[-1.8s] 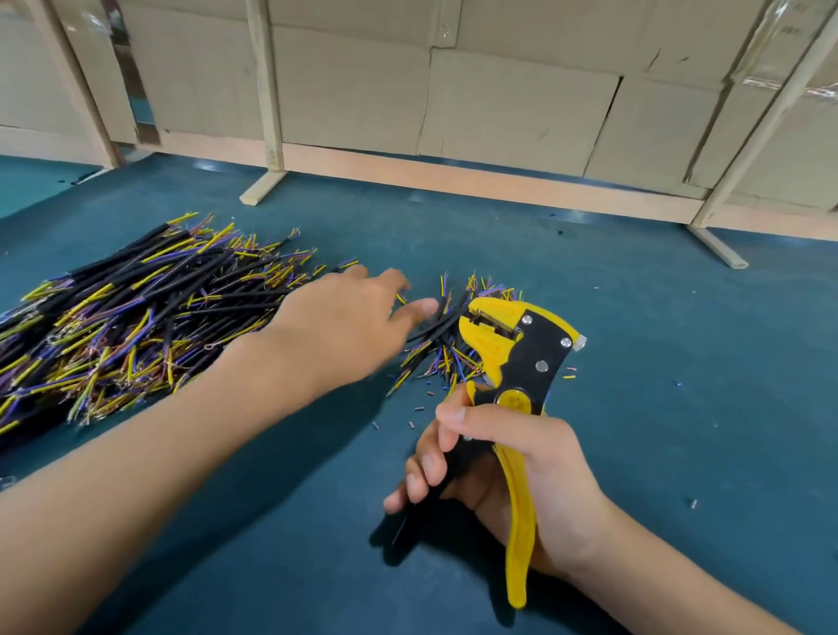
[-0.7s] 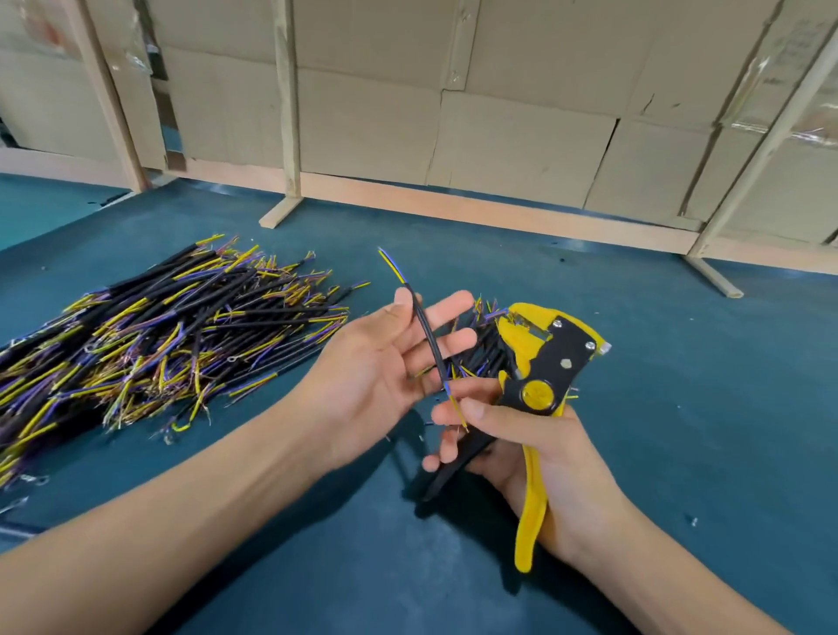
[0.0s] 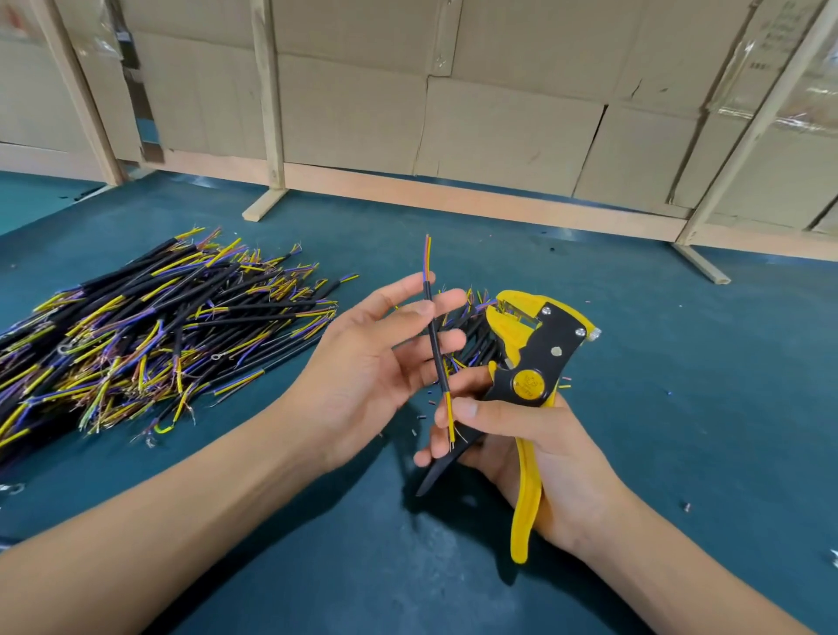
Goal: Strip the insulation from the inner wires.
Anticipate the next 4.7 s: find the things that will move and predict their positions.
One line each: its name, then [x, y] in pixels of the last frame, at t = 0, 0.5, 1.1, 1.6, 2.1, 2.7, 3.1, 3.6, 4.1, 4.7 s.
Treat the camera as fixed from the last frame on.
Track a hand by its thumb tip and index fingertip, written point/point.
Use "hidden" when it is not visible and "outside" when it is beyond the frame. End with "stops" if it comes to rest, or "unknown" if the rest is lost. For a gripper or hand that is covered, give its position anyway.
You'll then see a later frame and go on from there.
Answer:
yellow and black wire stripper: [526, 386] [562, 372] [575, 351] [579, 348] [576, 353] [542, 372] [538, 377] [544, 373] [529, 406] [531, 408]
short black cable with coloured inner wires: [436, 340] [426, 349] [426, 389] [431, 376] [419, 388] [421, 382] [419, 384] [414, 385] [390, 352] [395, 356]
left hand: [432, 308]/[442, 278] [419, 347]/[438, 323] [443, 382]/[466, 374] [467, 348]/[479, 336] [458, 334]/[464, 360] [456, 316]/[464, 332] [452, 321]/[449, 319] [459, 317]/[474, 335] [434, 309]/[451, 311] [437, 319]/[444, 318]
right hand: [443, 413]/[438, 393] [493, 359]/[465, 359] [494, 367]/[483, 353] [503, 351]/[494, 355] [500, 353]/[491, 360] [466, 392]/[454, 395] [460, 398]/[452, 399] [474, 388]/[463, 391] [460, 428]/[456, 447] [458, 418]/[480, 452]

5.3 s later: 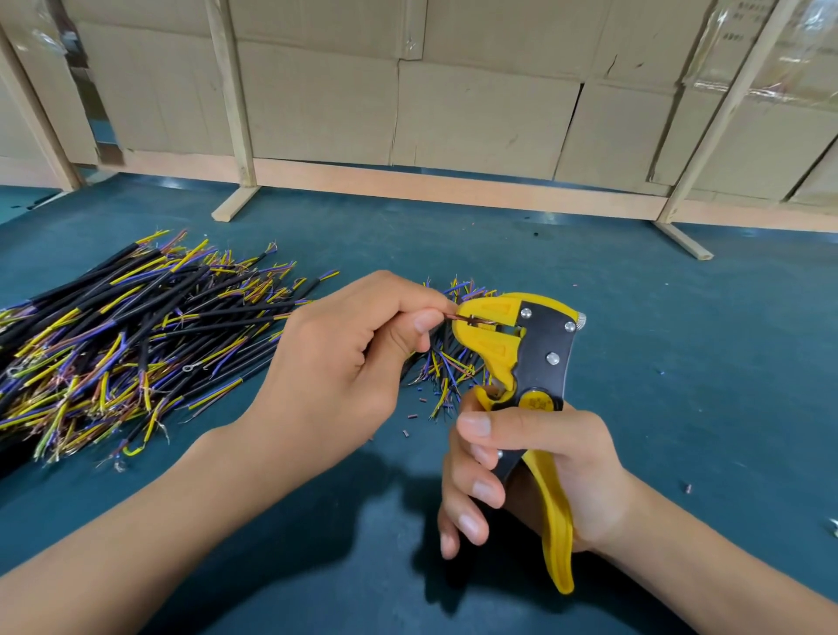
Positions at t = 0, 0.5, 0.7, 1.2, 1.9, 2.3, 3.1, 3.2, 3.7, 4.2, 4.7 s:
yellow and black wire stripper: [533, 406] [541, 399] [542, 395] [579, 373] [520, 384] [525, 386] [520, 396] [530, 394] [532, 394] [538, 382] [681, 302]
short black cable with coloured inner wires: [380, 351] [381, 344] [378, 347] [221, 275] [343, 332] [349, 333] [371, 346] [372, 348] [372, 343] [367, 342] [225, 264]
left hand: [420, 305]/[445, 308] [426, 306]/[453, 308] [417, 303]/[442, 310] [259, 238]/[288, 235] [388, 303]/[397, 290] [391, 298]/[401, 294] [405, 307]/[416, 300] [408, 308]/[419, 299] [402, 305]/[425, 299] [388, 310]/[420, 312] [258, 234]/[273, 223]
right hand: [454, 432]/[484, 459] [459, 430]/[496, 454] [459, 424]/[509, 454] [487, 385]/[540, 425] [449, 391]/[472, 425] [444, 408]/[468, 442] [440, 413]/[473, 453] [444, 413]/[479, 451] [446, 421]/[479, 457] [456, 416]/[514, 444] [592, 281]/[630, 330]

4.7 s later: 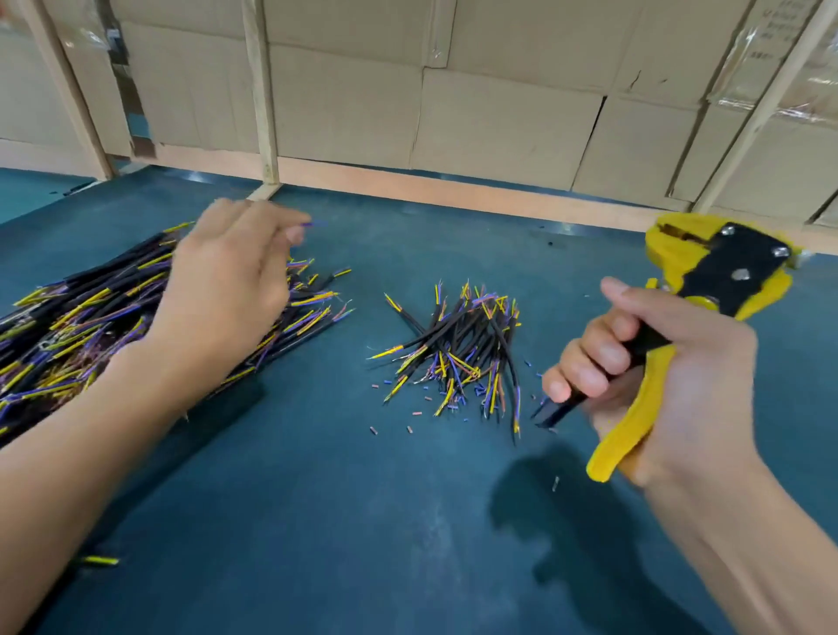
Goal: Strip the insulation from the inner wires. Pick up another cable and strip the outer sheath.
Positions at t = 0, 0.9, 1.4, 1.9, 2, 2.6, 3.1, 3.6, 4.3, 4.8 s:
yellow and black wire stripper: [687, 314] [556, 286] [523, 316] [492, 312] [501, 309] [505, 309] [492, 319] [503, 316] [491, 325] [496, 320]
short black cable with coloured inner wires: hidden hidden hidden [352, 311] [359, 314] [344, 317] [350, 329] stops
left hand: [279, 229]/[294, 219] [312, 334]/[288, 298] [274, 317]/[287, 310] [376, 296]/[395, 274] [388, 306]/[405, 288] [393, 301]/[400, 304] [392, 313]/[388, 320] [407, 307]/[407, 327] [393, 305]/[395, 319] [394, 303]/[396, 318]
right hand: [600, 290]/[635, 340] [530, 248]/[520, 272] [501, 287]/[519, 340] [413, 324]/[434, 313] [415, 320]/[439, 311] [423, 311]/[454, 307] [421, 317]/[442, 334] [432, 303]/[433, 300] [426, 317]/[444, 323] [429, 312]/[448, 322]

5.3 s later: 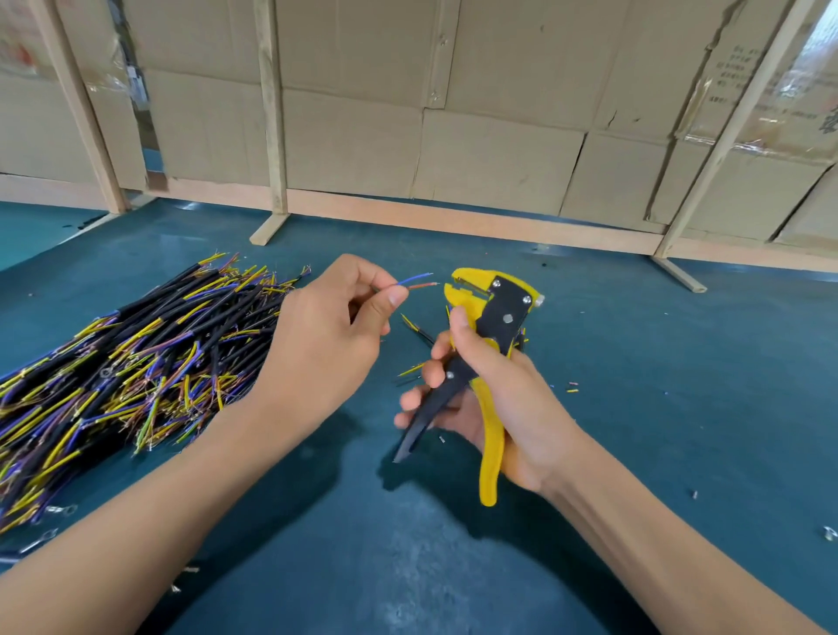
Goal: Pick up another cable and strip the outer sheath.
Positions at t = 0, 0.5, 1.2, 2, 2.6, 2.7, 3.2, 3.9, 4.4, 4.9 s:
yellow and black wire stripper: [484, 351] [478, 360] [484, 361] [491, 363] [490, 359] [483, 357] [521, 343] [475, 376] stops
short black cable with coloured inner wires: [354, 309] [356, 316] [363, 313] [360, 313] [354, 319] [349, 314] [286, 272] [335, 296] [343, 294] [361, 303]
left hand: [394, 287]/[392, 295] [401, 301]/[396, 304] [410, 293]/[409, 297] [405, 285]/[420, 283] [400, 293]/[417, 290] [396, 288]/[410, 288] [320, 247]/[333, 249] [364, 271]/[388, 265] [365, 272]/[398, 264] [375, 284]/[409, 276]
right hand: [443, 317]/[429, 361] [418, 367]/[424, 394] [417, 363]/[447, 396] [421, 367]/[451, 400] [423, 377]/[470, 396] [416, 375]/[461, 394] [442, 329]/[476, 369] [403, 371]/[424, 413] [407, 380]/[427, 415] [405, 382]/[431, 418]

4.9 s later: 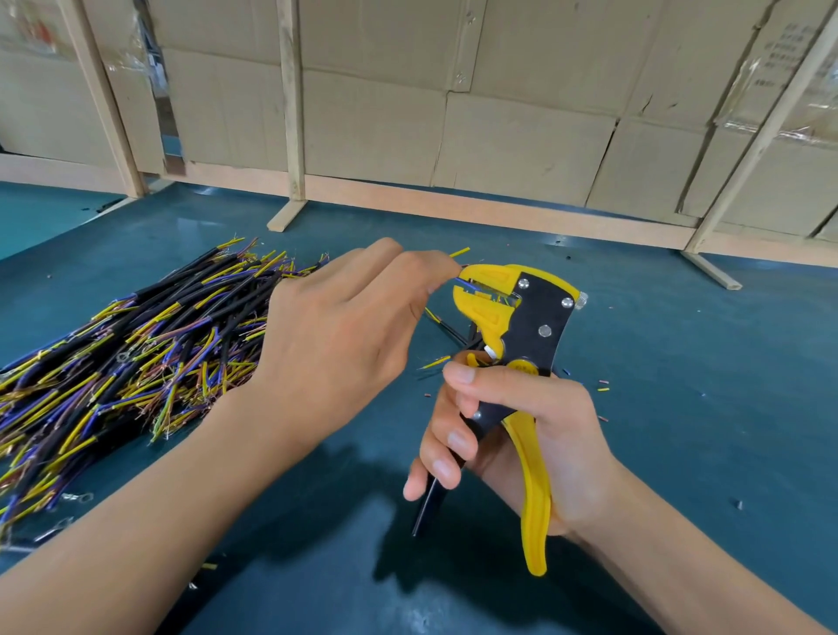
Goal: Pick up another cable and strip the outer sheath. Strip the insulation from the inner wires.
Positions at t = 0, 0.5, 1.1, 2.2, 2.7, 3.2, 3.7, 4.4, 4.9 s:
yellow and black wire stripper: [520, 376] [535, 370] [517, 389] [548, 339] [603, 350] [615, 321] [594, 320] [588, 323] [623, 319]
short black cable with coloured inner wires: [390, 291] [394, 290] [358, 291] [427, 328] [518, 320] [486, 361] stops
short black cable with coloured inner wires: hidden hidden hidden hidden hidden [399, 287] [427, 302] [426, 323] [455, 308]
left hand: [406, 270]/[444, 262] [423, 265]/[440, 263] [363, 289]/[398, 274] [446, 332]/[452, 300] [314, 340]/[323, 320] [357, 318]/[421, 268] [377, 329]/[448, 286] [451, 323]/[460, 302] [411, 315]/[419, 302]
right hand: [439, 376]/[467, 416] [445, 374]/[497, 411] [438, 369]/[494, 435] [478, 352]/[479, 357] [543, 336]/[541, 338] [542, 302]/[547, 309] [520, 310]/[530, 306] [518, 325]/[520, 310] [556, 312]/[556, 296]

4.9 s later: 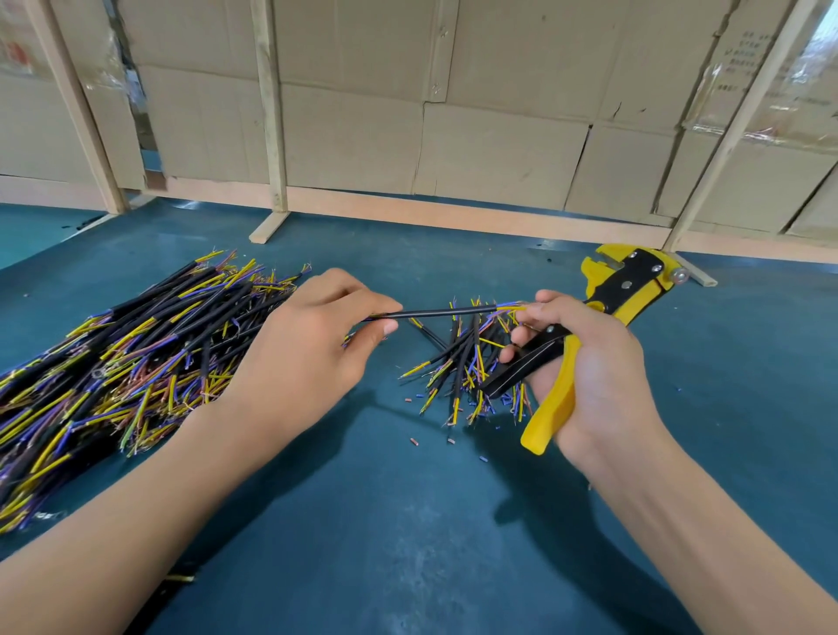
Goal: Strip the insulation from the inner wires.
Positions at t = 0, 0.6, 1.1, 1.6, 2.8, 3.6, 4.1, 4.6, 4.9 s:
yellow and black wire stripper: [589, 318] [530, 333] [506, 347] [531, 337] [490, 374] [491, 379] [492, 380] [507, 375] [500, 373]
short black cable with coloured inner wires: [429, 313] [390, 259] [403, 272] [341, 247] [322, 273] [340, 279] stops
left hand: [386, 322]/[394, 308] [406, 314]/[423, 306] [426, 325]/[439, 317] [396, 289]/[394, 283] [411, 293]/[413, 290] [415, 287]/[428, 305] [426, 296]/[436, 293] [421, 294]/[432, 285] [418, 298]/[424, 300]
right hand: [525, 314]/[526, 298] [470, 334]/[472, 332] [434, 362]/[449, 349] [473, 305]/[458, 340] [422, 377]/[419, 414] [421, 383]/[423, 427] [416, 380]/[429, 425] [426, 386]/[467, 421] [424, 391]/[471, 419]

